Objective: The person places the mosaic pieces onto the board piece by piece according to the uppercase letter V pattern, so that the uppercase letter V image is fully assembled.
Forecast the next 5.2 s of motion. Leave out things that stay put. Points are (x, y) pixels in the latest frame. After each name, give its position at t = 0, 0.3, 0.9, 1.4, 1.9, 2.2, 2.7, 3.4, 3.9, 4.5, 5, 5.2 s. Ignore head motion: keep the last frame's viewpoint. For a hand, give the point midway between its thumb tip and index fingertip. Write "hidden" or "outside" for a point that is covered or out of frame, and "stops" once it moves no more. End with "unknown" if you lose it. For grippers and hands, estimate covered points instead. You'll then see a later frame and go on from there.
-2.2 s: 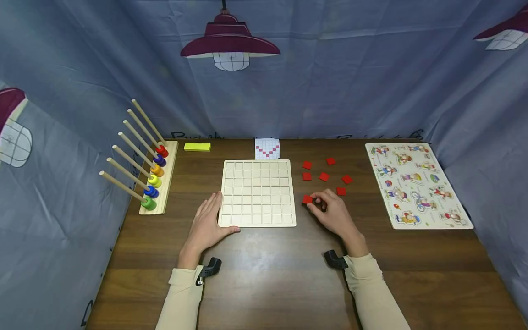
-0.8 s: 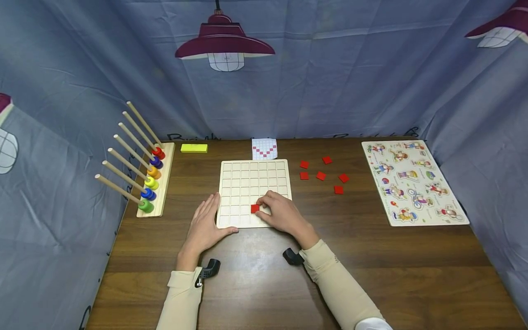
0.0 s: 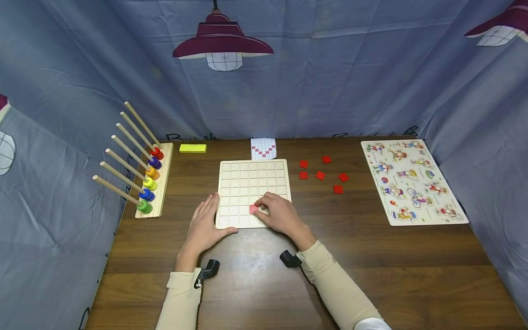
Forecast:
red square mosaic tile: (338, 190) (338, 190) (338, 190) (338, 190) (338, 190) (338, 190) (337, 190) (336, 190) (333, 191) (300, 192) (265, 197) (252, 200)
right hand: (259, 210) (258, 211) (277, 203) (339, 193) (346, 191) (346, 190) (345, 192) (345, 192) (341, 194) (307, 196) (272, 200) (260, 202)

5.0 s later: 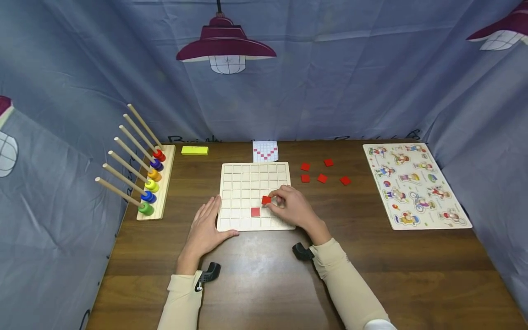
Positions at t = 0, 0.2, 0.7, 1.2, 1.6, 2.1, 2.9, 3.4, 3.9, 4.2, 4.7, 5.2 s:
red square mosaic tile: (266, 200) (254, 202) (246, 201) stops
red square mosaic tile: (346, 181) (346, 181) (346, 181) (346, 181) (346, 181) (346, 181) (346, 181) (345, 181) (346, 181) (346, 180) (334, 182) (303, 182)
right hand: (274, 203) (262, 205) (253, 203) (251, 202) (251, 203) (300, 189) (353, 184) (353, 182) (355, 182) (356, 184) (343, 185) (311, 185)

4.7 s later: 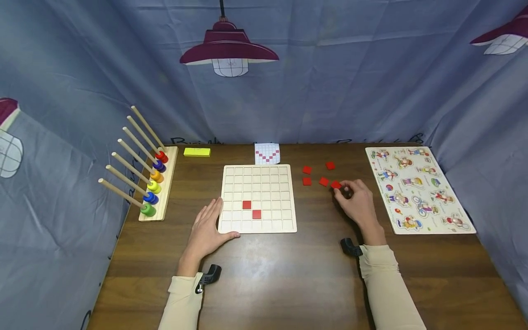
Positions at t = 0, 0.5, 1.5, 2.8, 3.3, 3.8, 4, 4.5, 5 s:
red square mosaic tile: (336, 185) (304, 185) (240, 192) (237, 196) stops
right hand: (345, 188) (312, 187) (247, 193) (265, 189) (335, 183) stops

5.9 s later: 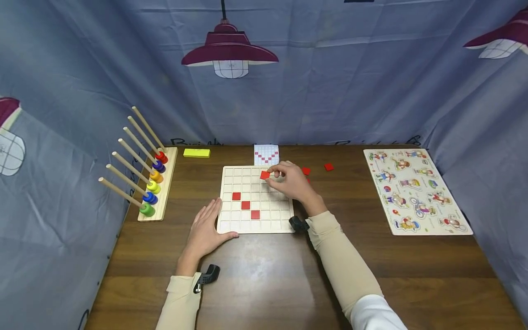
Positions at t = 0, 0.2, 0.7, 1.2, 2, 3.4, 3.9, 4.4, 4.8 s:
red square mosaic tile: (265, 175) (246, 180) (229, 187) stops
red square mosaic tile: (306, 182) (306, 182) (306, 182) (306, 182) (306, 182) (305, 186) (290, 197) (272, 203) (267, 204)
right hand: (272, 178) (255, 182) (236, 188) (234, 188) unknown

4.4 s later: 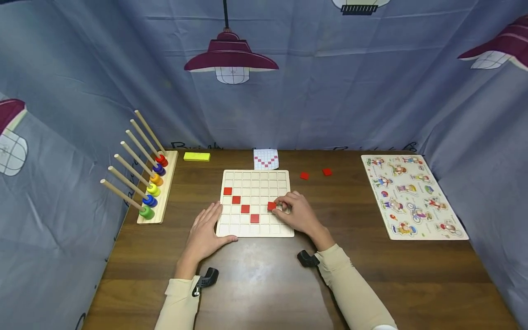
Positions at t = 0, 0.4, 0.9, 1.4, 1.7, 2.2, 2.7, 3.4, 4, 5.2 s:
red square mosaic tile: (304, 175) (304, 175) (304, 175) (304, 175) (304, 175) (304, 175) (304, 175) (304, 175) (304, 177) (276, 198)
right hand: (278, 208) (274, 209) (273, 210) (270, 210) (270, 210) (290, 194) (314, 178) (312, 176) (313, 179) (283, 200)

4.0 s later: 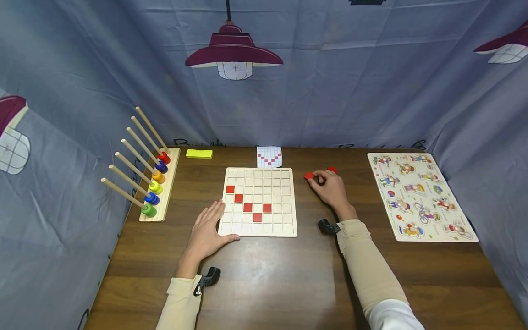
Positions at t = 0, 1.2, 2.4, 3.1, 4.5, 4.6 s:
red square mosaic tile: (309, 176) (280, 197) stops
right hand: (317, 178) (287, 199) (283, 200) (320, 179) (338, 170) (337, 171)

